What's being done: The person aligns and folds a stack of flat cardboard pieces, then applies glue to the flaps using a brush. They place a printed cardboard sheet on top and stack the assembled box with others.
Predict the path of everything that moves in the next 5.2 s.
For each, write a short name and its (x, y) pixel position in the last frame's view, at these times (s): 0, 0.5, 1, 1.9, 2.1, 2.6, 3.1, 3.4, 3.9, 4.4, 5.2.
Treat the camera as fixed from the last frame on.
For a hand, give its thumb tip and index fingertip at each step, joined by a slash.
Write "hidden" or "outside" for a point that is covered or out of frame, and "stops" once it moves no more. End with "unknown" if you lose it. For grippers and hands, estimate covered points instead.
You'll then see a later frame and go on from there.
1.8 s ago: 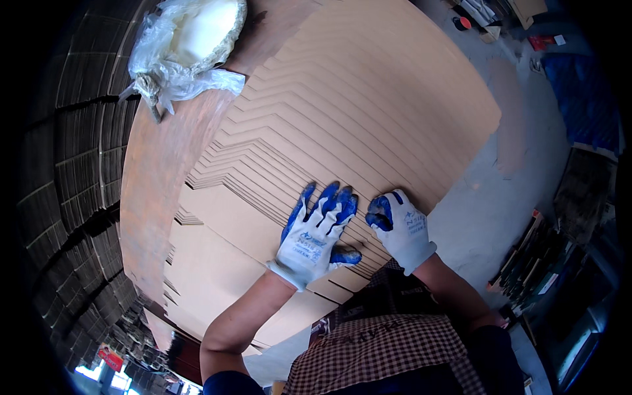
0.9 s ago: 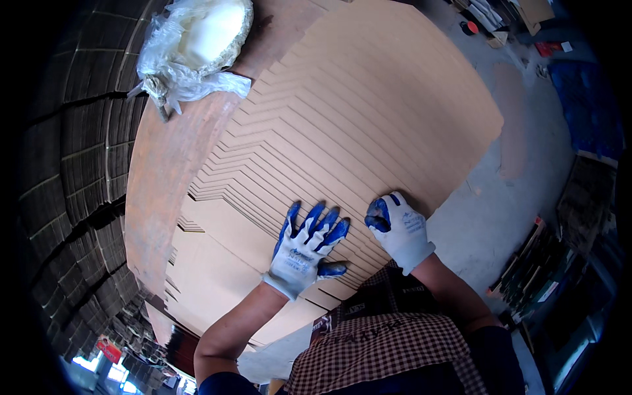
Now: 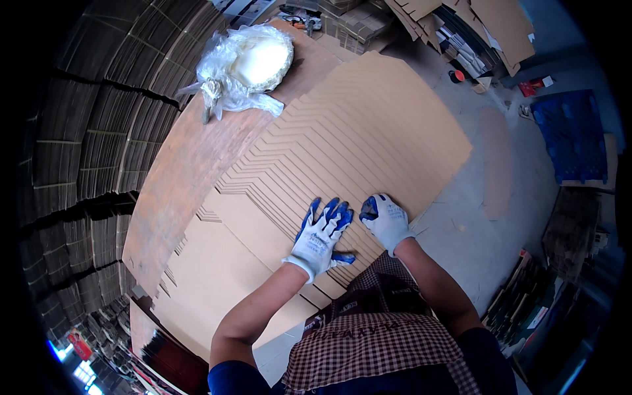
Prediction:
fanned stack of flat brown cardboard sheets: (301, 196) (303, 199) (302, 198) (294, 203) (292, 203) (289, 205) (283, 208) (283, 207) (277, 216) (277, 220) (278, 222)
right hand: (363, 217)/(370, 204) (361, 215)/(368, 201) (359, 213)/(367, 200) (342, 229)/(351, 214) (343, 229)/(352, 213) (338, 236)/(350, 218) (332, 240)/(345, 217) (334, 239)/(347, 216) (318, 246)/(328, 223) (312, 246)/(319, 227) (312, 245)/(319, 224)

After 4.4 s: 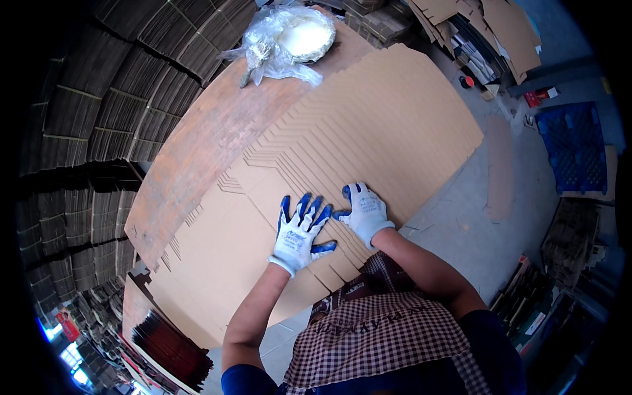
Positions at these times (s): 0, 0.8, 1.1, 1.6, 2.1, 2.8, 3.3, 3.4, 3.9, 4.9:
fanned stack of flat brown cardboard sheets: (306, 184) (306, 186) (307, 185) (306, 185) (305, 187) (298, 188) stops
left hand: (336, 247)/(330, 206) (336, 252)/(329, 210) (335, 253)/(326, 211) (336, 250)/(327, 206) (341, 246)/(333, 202) (327, 246)/(317, 206) (324, 244)/(313, 206) (323, 244)/(312, 206) (314, 238)/(296, 202) (316, 241)/(305, 207)
right hand: (338, 214)/(346, 195) (337, 212)/(346, 193) (336, 212)/(344, 193) (337, 213)/(345, 193) (341, 210)/(347, 193) (325, 223)/(332, 201) (324, 221)/(331, 202) (324, 221)/(331, 201) (321, 222)/(329, 200) (320, 228)/(325, 204)

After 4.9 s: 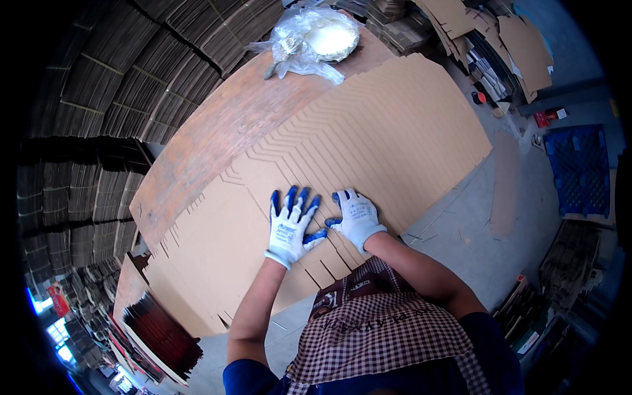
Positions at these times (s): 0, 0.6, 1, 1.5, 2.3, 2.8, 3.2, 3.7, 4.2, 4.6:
fanned stack of flat brown cardboard sheets: (309, 183) (309, 182) (312, 180) (313, 183) (310, 184) (310, 184) (305, 201) stops
glue brush: (276, 62) (276, 62) (276, 62) (276, 62) (276, 62) (276, 62) (276, 62) (276, 62) (274, 56) (285, 21)
left hand: (324, 233)/(317, 198) (327, 233)/(324, 201) (306, 206)/(296, 178) (281, 139)/(274, 126) (334, 222)/(333, 185) (345, 243)/(341, 204) (346, 243)/(342, 205) (384, 200)/(363, 180) (410, 175)/(395, 163) (397, 160)/(381, 146)
right hand: (329, 222)/(336, 198) (330, 221)/(335, 198) (349, 230)/(355, 215) (364, 279)/(365, 273) (357, 238)/(365, 228) (354, 223)/(362, 209) (355, 223)/(363, 212) (305, 107)/(301, 103) (279, 63)/(274, 57) (287, 26)/(282, 14)

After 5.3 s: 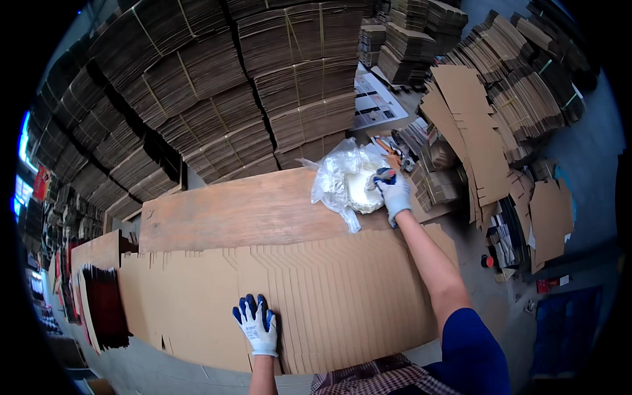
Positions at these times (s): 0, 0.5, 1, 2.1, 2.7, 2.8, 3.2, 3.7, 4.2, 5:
glue brush: (380, 178) (378, 181) (393, 178) (453, 260) (456, 282) (432, 299) (463, 304) (464, 299) (496, 281) (454, 334)
left hand: (274, 310)/(265, 293) (273, 313)/(262, 296) (274, 312)/(264, 295) (263, 311)/(255, 295) (312, 326)/(307, 306) (358, 345)/(364, 323) (388, 344)/(394, 324) (387, 343)/(393, 323) (385, 346)/(393, 324) (380, 208)/(380, 206)
right hand: (383, 177)/(391, 170) (372, 181)/(381, 174) (403, 173)/(398, 175) (442, 264)/(451, 256) (440, 288)/(452, 276) (419, 304)/(431, 290) (443, 309)/(455, 303) (447, 301)/(453, 294) (486, 282)/(491, 279) (444, 336)/(442, 329)

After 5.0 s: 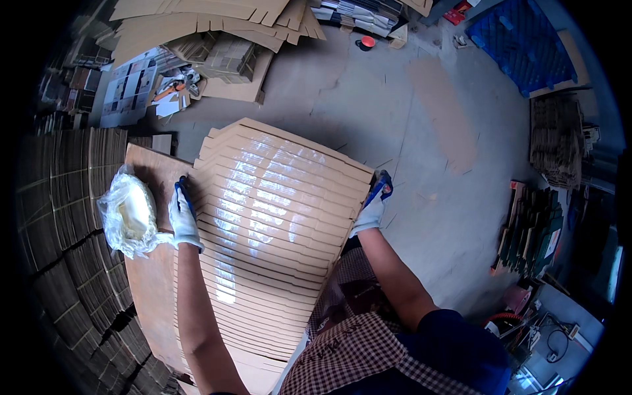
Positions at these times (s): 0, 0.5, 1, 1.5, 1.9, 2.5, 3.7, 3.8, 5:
fanned stack of flat brown cardboard sheets: (252, 276) (256, 273) (255, 277) (255, 277) (255, 277) (255, 277) (254, 269) (252, 269) (243, 287)
glue brush: (380, 185) (381, 183) (379, 141) (274, 131) (267, 120) (243, 150) (393, 214) (388, 217) (379, 211)
left hand: (175, 186)/(180, 177) (189, 187)/(188, 177) (284, 284)/(265, 267) (287, 276)/(274, 267) (289, 275)/(275, 265) (290, 275)/(277, 265) (181, 210)/(178, 199) (179, 211)/(178, 200) (243, 266)/(224, 248)
right hand: (380, 182)/(374, 174) (378, 181)/(371, 174) (386, 147)/(386, 135) (265, 149)/(269, 130) (262, 132)/(267, 115) (237, 158)/(240, 139) (384, 222)/(395, 201) (380, 223)/(391, 203) (368, 232)/(364, 212)

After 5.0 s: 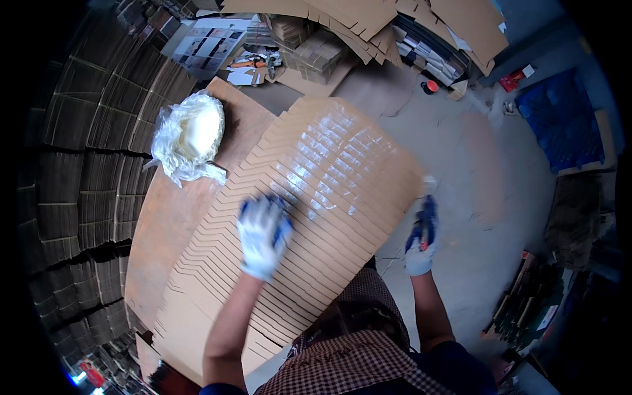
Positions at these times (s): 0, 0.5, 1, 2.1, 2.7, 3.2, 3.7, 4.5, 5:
glue brush: (427, 209) (389, 181) (320, 191) (294, 152) (324, 160) (343, 138) (308, 140) (343, 106) (379, 129)
left hand: (288, 225)/(278, 198) (320, 276)/(311, 262) (322, 275)/(313, 262) (324, 274)/(316, 261) (322, 274)/(315, 261) (320, 275)/(313, 262) (321, 273)/(314, 260) (320, 278)/(311, 264) (319, 279)/(310, 265)
right hand: (413, 226)/(414, 208) (382, 207)/(374, 199) (324, 200)/(314, 185) (284, 166)/(291, 151) (317, 171)/(325, 156) (334, 151)/(337, 134) (306, 137)/(319, 123) (339, 108)/(348, 93) (374, 131)/(382, 120)

